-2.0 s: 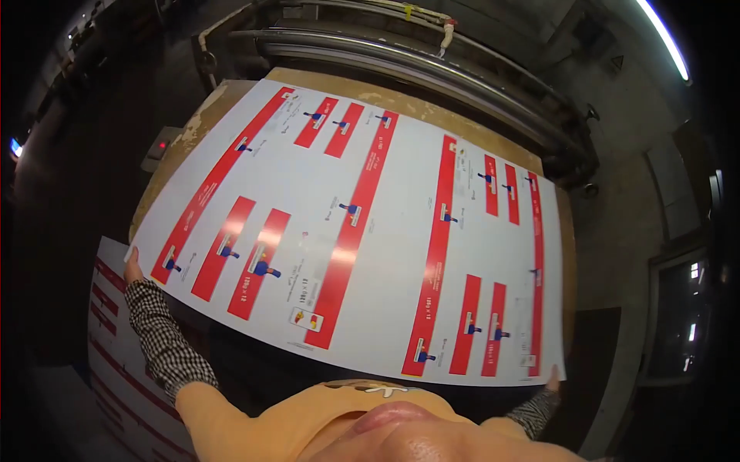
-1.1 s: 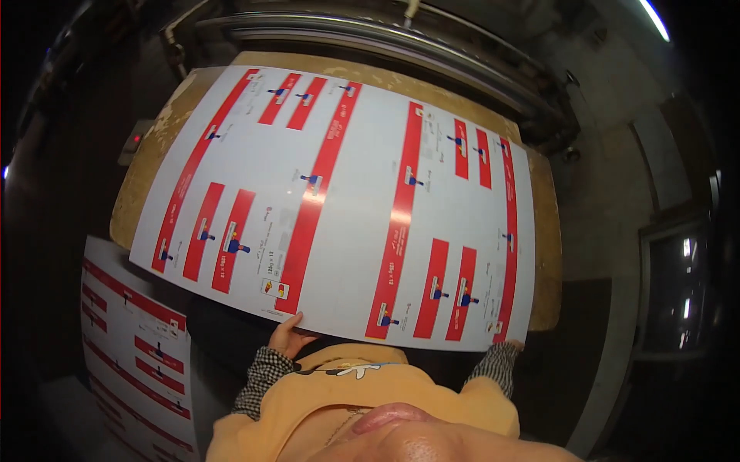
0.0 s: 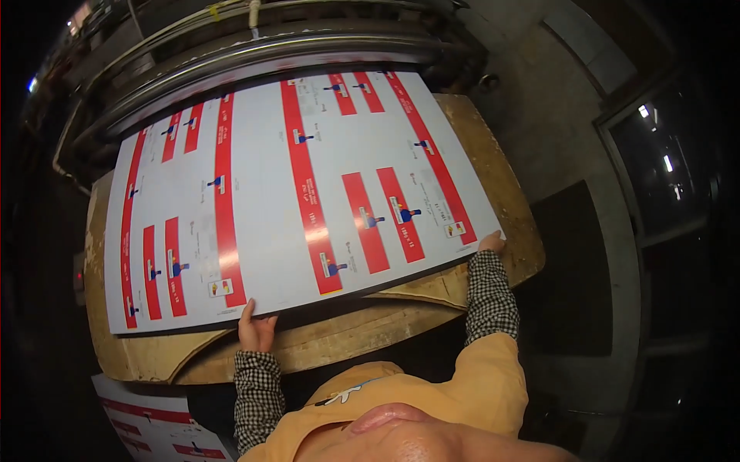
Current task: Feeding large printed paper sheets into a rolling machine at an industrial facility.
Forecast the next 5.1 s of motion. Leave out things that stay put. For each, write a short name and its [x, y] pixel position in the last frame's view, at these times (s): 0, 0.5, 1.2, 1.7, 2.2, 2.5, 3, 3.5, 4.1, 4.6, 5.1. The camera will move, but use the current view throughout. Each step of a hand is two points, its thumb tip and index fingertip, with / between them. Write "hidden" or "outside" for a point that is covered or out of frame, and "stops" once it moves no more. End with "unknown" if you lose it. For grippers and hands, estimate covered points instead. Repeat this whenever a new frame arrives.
stack of red and white printed sheets: [264, 173] [284, 168] [236, 201] [243, 228] stops
red and white printed sheet: hidden hidden [265, 175] [243, 192] [197, 224] [129, 185] [129, 185] [129, 185] hidden hidden hidden
red and white printed sheet: hidden hidden hidden hidden hidden [282, 223] [240, 181] [247, 174] [230, 113] [230, 113] hidden
red and white printed sheet: hidden hidden hidden hidden hidden hidden hidden hidden [249, 180] [254, 175] [256, 108]
left hand: [251, 300]/[258, 291] [270, 283]/[278, 276] [264, 286]/[270, 280] [272, 292]/[277, 283] [268, 295]/[274, 284] [269, 289]/[273, 280] [263, 290]/[269, 279] [263, 291]/[272, 285] [265, 293]/[272, 285] [261, 292]/[270, 285] [265, 297]/[268, 286]
right hand: [498, 228]/[496, 239] [521, 230]/[520, 238] [412, 216]/[419, 205] [293, 287]/[292, 273] [295, 287]/[294, 277] [278, 248]/[280, 229] [283, 269]/[281, 263] [294, 272]/[289, 261] [294, 268]/[289, 261] [298, 280]/[290, 267] [292, 288]/[279, 268]

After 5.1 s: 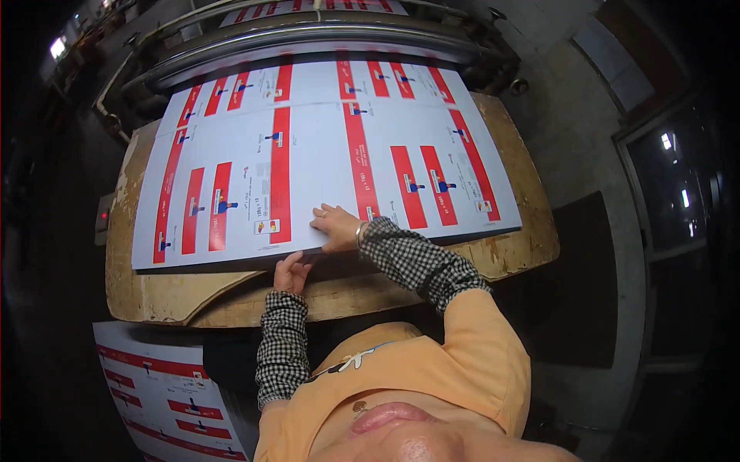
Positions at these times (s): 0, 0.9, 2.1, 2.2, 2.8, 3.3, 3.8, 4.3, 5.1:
red and white printed sheet: hidden hidden [315, 165] [315, 165] [313, 136] [306, 87] hidden hidden hidden
red and white printed sheet: hidden hidden hidden hidden hidden [319, 167] [313, 130] [315, 104] hidden
red and white printed sheet: hidden hidden hidden hidden hidden hidden hidden [314, 224] [307, 137]
right hand: [326, 244]/[314, 225] [311, 232]/[308, 205] [317, 240]/[309, 215] [320, 245]/[309, 219] [323, 241]/[315, 234] [321, 244]/[309, 213] [329, 225]/[318, 215] [318, 209]/[318, 191] [334, 240]/[321, 230]

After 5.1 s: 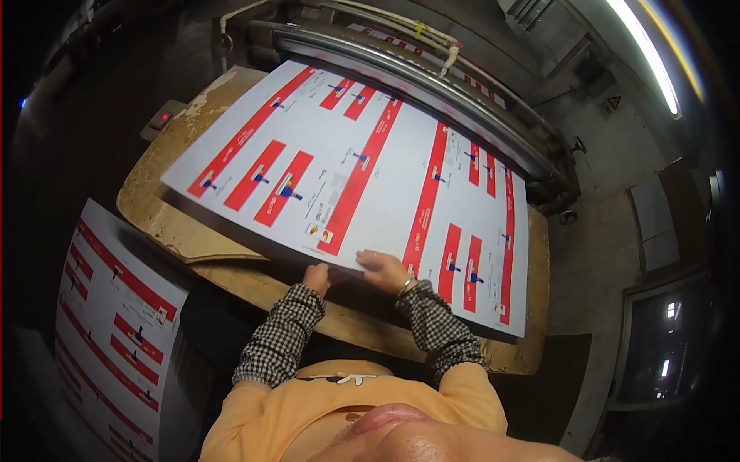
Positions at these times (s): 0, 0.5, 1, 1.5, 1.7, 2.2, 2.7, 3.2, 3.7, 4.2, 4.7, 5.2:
red and white printed sheet: [399, 173] [407, 132] hidden hidden hidden hidden hidden hidden hidden hidden hidden hidden
red and white printed sheet: hidden [379, 207] [402, 171] [410, 146] [410, 135] hidden hidden hidden hidden hidden hidden hidden
red and white printed sheet: hidden hidden hidden [354, 242] [354, 242] [402, 171] [440, 132] [440, 132] hidden hidden hidden hidden
red and white printed sheet: hidden hidden hidden hidden hidden hidden [362, 228] [399, 170] [400, 172] [416, 129] hidden hidden
red and white printed sheet: hidden hidden hidden hidden hidden hidden hidden hidden hidden [397, 182] [403, 174] [409, 140]
right hand: [368, 270]/[361, 256] [353, 270]/[353, 239] [379, 250]/[373, 237] [366, 239]/[370, 226] [351, 271]/[355, 237] [375, 255]/[368, 243] [362, 243]/[367, 224] [377, 246]/[371, 240] [365, 264]/[361, 254] [361, 274]/[361, 246] [372, 268]/[367, 257] [355, 265]/[360, 237]

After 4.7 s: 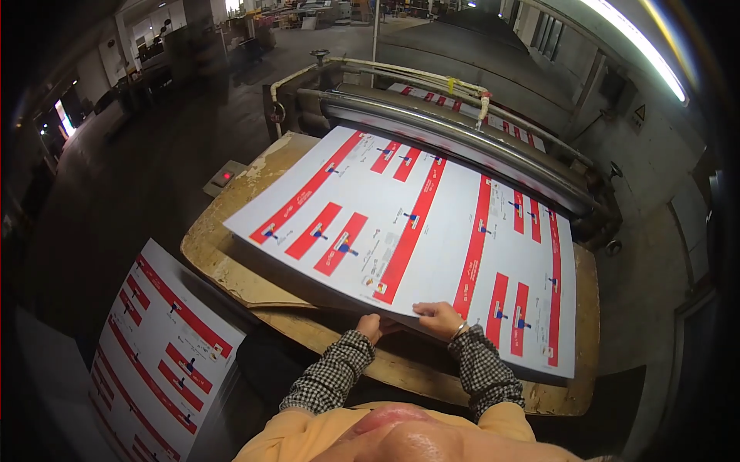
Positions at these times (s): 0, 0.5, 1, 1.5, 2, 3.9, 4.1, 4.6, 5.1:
red and white printed sheet: [447, 229] [452, 196] hidden hidden hidden hidden hidden hidden hidden
red and white printed sheet: hidden [428, 264] [444, 225] [451, 211] [461, 179] hidden hidden hidden hidden
red and white printed sheet: hidden hidden hidden [411, 308] [444, 231] hidden hidden hidden hidden
red and white printed sheet: hidden hidden hidden hidden hidden [413, 300] [413, 300] [447, 224] [454, 200]
right hand: [421, 318]/[417, 308] [406, 317]/[411, 290] [430, 303]/[424, 294] [420, 298]/[422, 286] [423, 312]/[421, 297] [420, 298]/[423, 288] [410, 334]/[412, 297] [428, 310]/[423, 302] [414, 297]/[420, 280]

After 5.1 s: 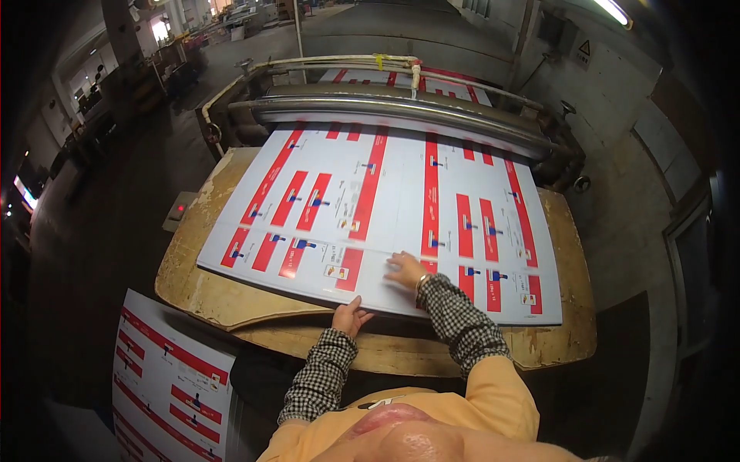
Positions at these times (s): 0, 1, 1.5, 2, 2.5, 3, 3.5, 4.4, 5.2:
red and white printed sheet: [382, 271] [398, 208] [405, 158] hidden hidden hidden hidden hidden hidden
red and white printed sheet: hidden hidden [399, 216] [403, 206] [400, 156] [400, 156] hidden hidden hidden
red and white printed sheet: hidden hidden hidden hidden [394, 233] [394, 233] [385, 207] [395, 158] hidden
left hand: [357, 296]/[363, 294] [352, 302]/[360, 297] [355, 307]/[358, 300] [352, 302]/[358, 294] [355, 300]/[360, 298] [361, 302]/[362, 298] [355, 301]/[363, 295] [367, 307]/[370, 298] [353, 301]/[360, 296]
right hand: [386, 279]/[389, 261] [393, 305]/[389, 294] [392, 315]/[383, 284] [399, 305]/[392, 297] [383, 309]/[378, 274] [392, 316]/[388, 276] [401, 282]/[396, 278] [387, 308]/[385, 289] [384, 293]/[389, 290]

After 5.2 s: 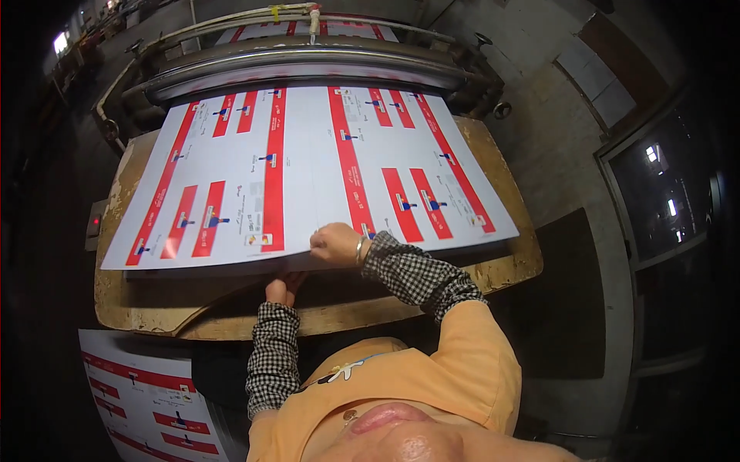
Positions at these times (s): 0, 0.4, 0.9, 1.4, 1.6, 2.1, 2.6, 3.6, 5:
red and white printed sheet: [309, 156] [310, 124] [301, 91] hidden hidden hidden hidden hidden hidden
red and white printed sheet: hidden [310, 240] [295, 158] [275, 164] [248, 108] [248, 108] hidden hidden hidden
red and white printed sheet: hidden hidden hidden hidden [301, 224] [305, 156] [308, 148] hidden hidden
left hand: [285, 264]/[291, 257] [290, 257]/[295, 253] [292, 264]/[296, 255] [288, 267]/[295, 257] [289, 259]/[292, 251] [291, 261]/[298, 253] [286, 259]/[295, 255] [298, 256]/[300, 249] [291, 263]/[295, 251]
right hand: [313, 249]/[318, 245] [310, 221]/[318, 219] [313, 242]/[310, 238] [318, 261]/[316, 252] [304, 239]/[303, 216] [315, 240]/[308, 230] [316, 252]/[308, 239] [325, 266]/[313, 233] [321, 251]/[325, 246]

